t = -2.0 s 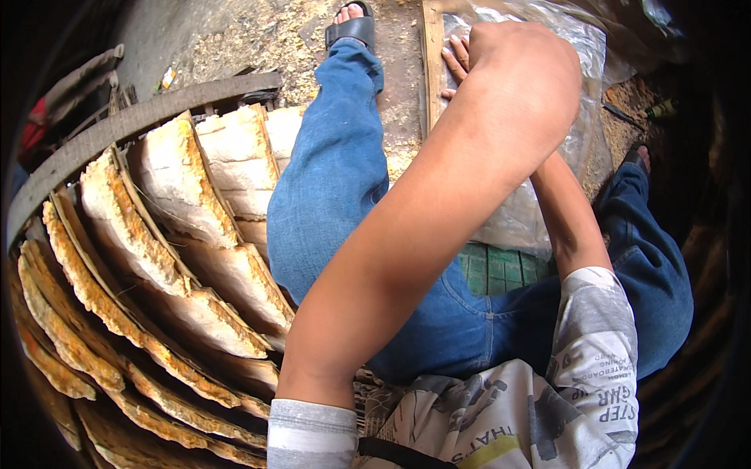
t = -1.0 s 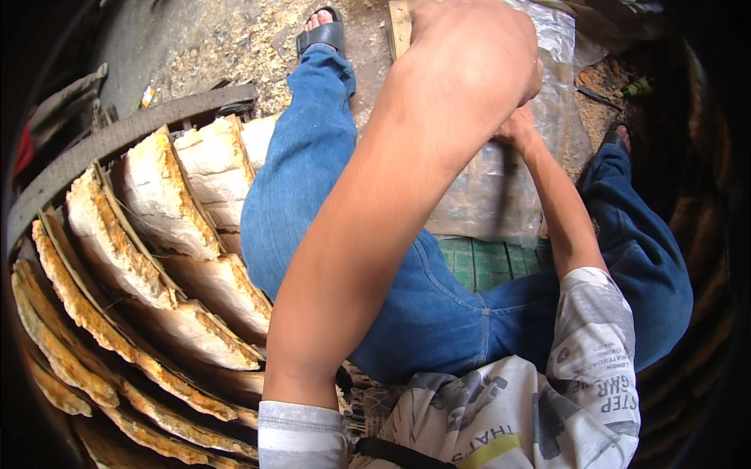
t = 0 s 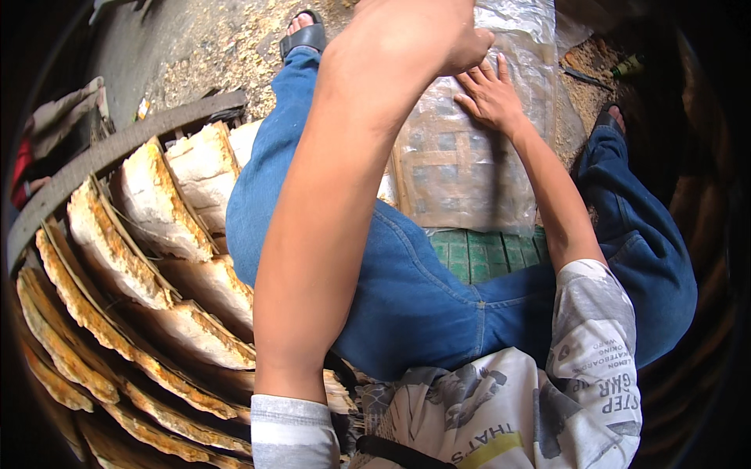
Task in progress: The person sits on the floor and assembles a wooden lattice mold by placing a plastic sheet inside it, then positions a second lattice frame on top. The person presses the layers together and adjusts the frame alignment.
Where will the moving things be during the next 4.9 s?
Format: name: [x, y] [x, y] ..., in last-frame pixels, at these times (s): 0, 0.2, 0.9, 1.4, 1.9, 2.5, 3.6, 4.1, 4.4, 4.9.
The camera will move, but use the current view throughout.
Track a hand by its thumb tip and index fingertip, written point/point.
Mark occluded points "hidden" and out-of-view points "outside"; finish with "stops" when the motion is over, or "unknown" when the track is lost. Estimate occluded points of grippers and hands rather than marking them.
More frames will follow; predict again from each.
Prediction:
left hand: [480, 22]/[457, 10] [485, 23]/[458, 8] [478, 22]/outside [479, 22]/outside [515, 121]/[510, 78] [515, 124]/[530, 85] [524, 122]/[529, 88] [476, 69]/[470, 26] [481, 76]/[474, 33] [463, 100]/[453, 62]
right hand: [458, 94]/[455, 64] [459, 98]/[456, 67] [467, 83]/[470, 45] [613, 163]/[623, 116] [560, 210]/[579, 159] [509, 194]/[513, 174] [570, 329]/[576, 328] [577, 332]/[578, 329] [569, 334]/[570, 332] [533, 379]/[535, 383]

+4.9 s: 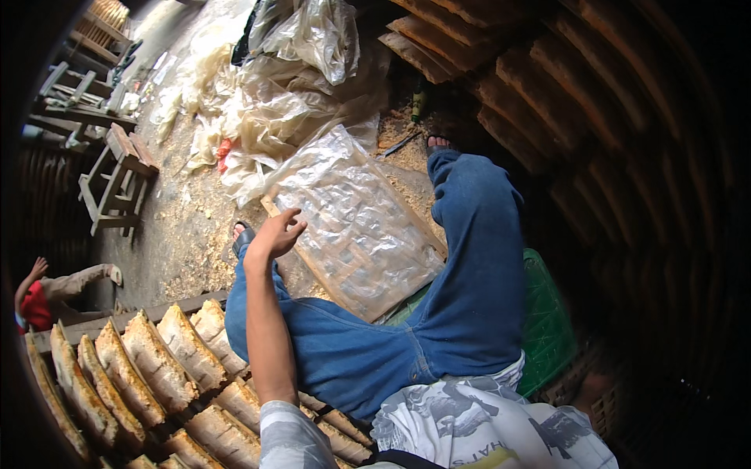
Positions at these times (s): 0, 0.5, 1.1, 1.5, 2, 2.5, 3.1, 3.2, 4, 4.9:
woven bamboo lattice frame: [583, 385] [583, 385] [602, 402] [641, 440] hidden hidden [218, 7] [204, 55] [280, 86] [298, 125]
left hand: [304, 224]/[297, 211] [309, 226]/[303, 211] [324, 219]/[324, 206] [320, 210]/[319, 198] [329, 202]/[327, 189] [320, 173]/[308, 146] [250, 166]/[211, 158] [222, 175]/[187, 172] [207, 191]/[222, 199] [232, 177]/[242, 188]
right hand: [598, 364]/[606, 364] [600, 380]/[605, 385] [630, 401]/[638, 399] unknown

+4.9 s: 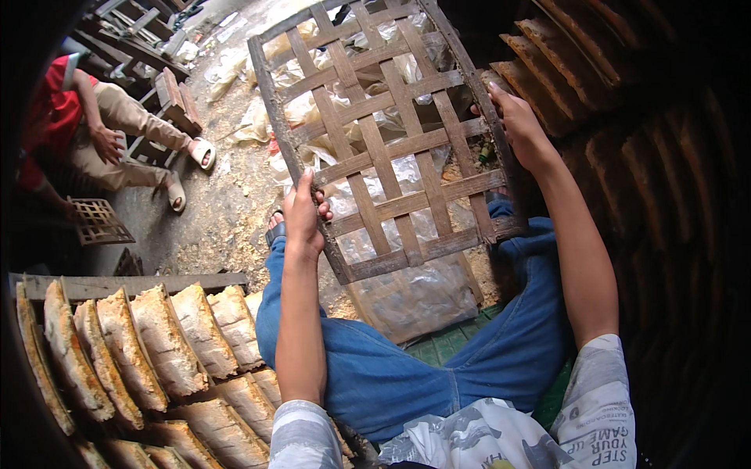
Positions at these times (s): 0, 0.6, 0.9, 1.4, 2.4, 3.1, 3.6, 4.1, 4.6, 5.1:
woven bamboo lattice frame: [385, 135] [410, 139] [416, 141] [395, 158] [385, 199] [389, 195] [386, 196] stops
left hand: [307, 171]/[314, 185] [327, 173]/[329, 194] [323, 170]/[335, 187] [288, 166]/[314, 175] [286, 170]/[296, 176] [292, 166]/[292, 173] [301, 174]/[293, 174] [307, 184]/[292, 178] [307, 180]/[297, 170] [302, 171]/[297, 170]
right hand: [491, 84]/[475, 101] [526, 75]/[505, 84] [526, 85]/[511, 90] [496, 96]/[485, 101] [479, 103]/[474, 114] [467, 107]/[474, 108] [466, 110]/[470, 110] [467, 114]/[470, 109] [470, 114]/[476, 103] [467, 115]/[474, 101]

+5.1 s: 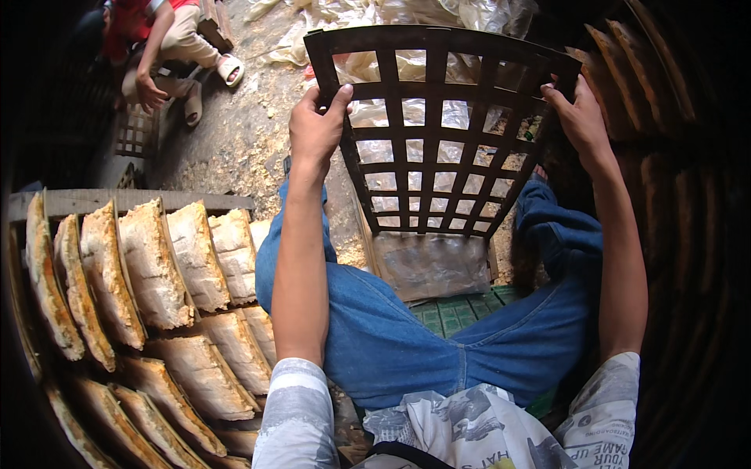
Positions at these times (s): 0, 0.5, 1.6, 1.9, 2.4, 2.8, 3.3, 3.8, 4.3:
left hand: [351, 91]/[343, 90] [349, 105]/[339, 91] [332, 98]/[322, 79] [314, 86]/[320, 83] [312, 78]/[318, 86] [322, 68]/[325, 76] [306, 65]/[317, 82] [328, 70]/[325, 75] [314, 69]/[321, 75]
right hand: [546, 85]/[553, 74] [546, 85]/[553, 75] [542, 89]/[545, 81] [543, 86]/[544, 79] [541, 85]/[542, 77] [544, 86]/[545, 79] [545, 82]/[542, 79] [539, 99]/[545, 80] [540, 110]/[546, 75]

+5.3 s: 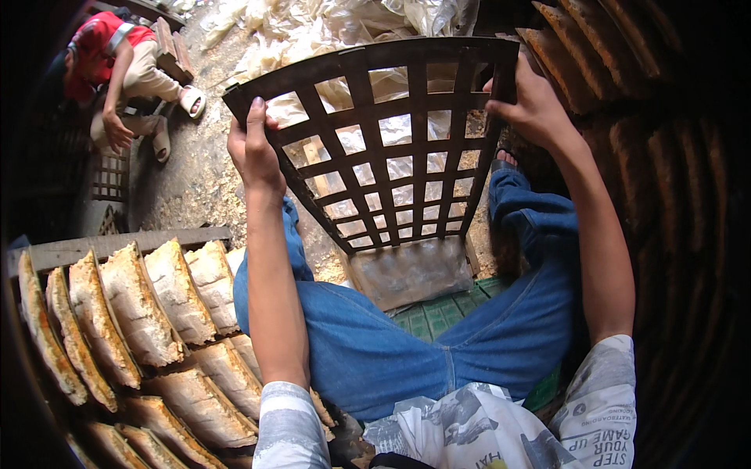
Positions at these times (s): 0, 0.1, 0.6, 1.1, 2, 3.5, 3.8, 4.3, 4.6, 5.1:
woven bamboo lattice frame: [392, 157] [393, 157] [391, 158] [388, 158] [384, 156] [386, 155] [385, 151] [370, 114] [351, 114] [372, 125]
left hand: [256, 101]/[263, 103] [256, 101]/[263, 104] [255, 101]/[261, 102] [255, 108]/[258, 108] [250, 110]/[254, 110] [249, 109]/[254, 108] [252, 106]/[256, 108] [195, 117]/[210, 119] [188, 128]/[204, 134] [217, 124]/[233, 133]
right hand: [488, 93]/[496, 63] [489, 98]/[499, 61] [484, 98]/[497, 56] [476, 142]/[476, 121] [480, 122]/[486, 116] [486, 98]/[485, 83] [484, 113]/[486, 97] [484, 111]/[485, 97] [482, 93]/[485, 83] [493, 70]/[509, 78]

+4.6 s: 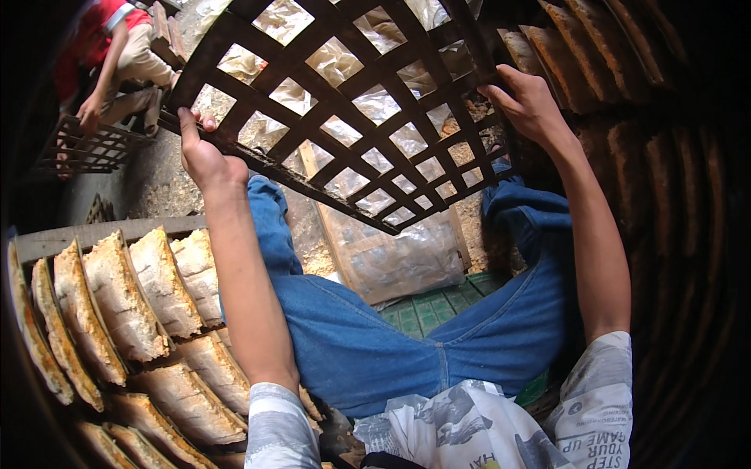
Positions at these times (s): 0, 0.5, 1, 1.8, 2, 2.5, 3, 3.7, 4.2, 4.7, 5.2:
woven bamboo lattice frame: [350, 100] [371, 112] [351, 90] [363, 99] [364, 96] [374, 103] [372, 102] [374, 99] [374, 101] [345, 82] [333, 73]
left hand: [178, 110]/[195, 116] [209, 107]/[225, 116] [158, 132]/[174, 131] [173, 130]/[192, 130] [177, 127]/[195, 129] [185, 123]/[204, 125] [185, 122]/[204, 125] [191, 116]/[212, 118] [192, 115]/[212, 118] [146, 155]/[163, 149] [143, 162]/[160, 157]
right hand: [485, 86]/[488, 77] [499, 64]/[514, 73] [518, 77]/[516, 61] [517, 57]/[525, 56] [519, 49]/[530, 56] [532, 43]/[532, 66] [527, 49]/[529, 69] [521, 45]/[516, 70] [523, 45]/[519, 70] [553, 47]/[546, 44] [558, 48]/[553, 43]

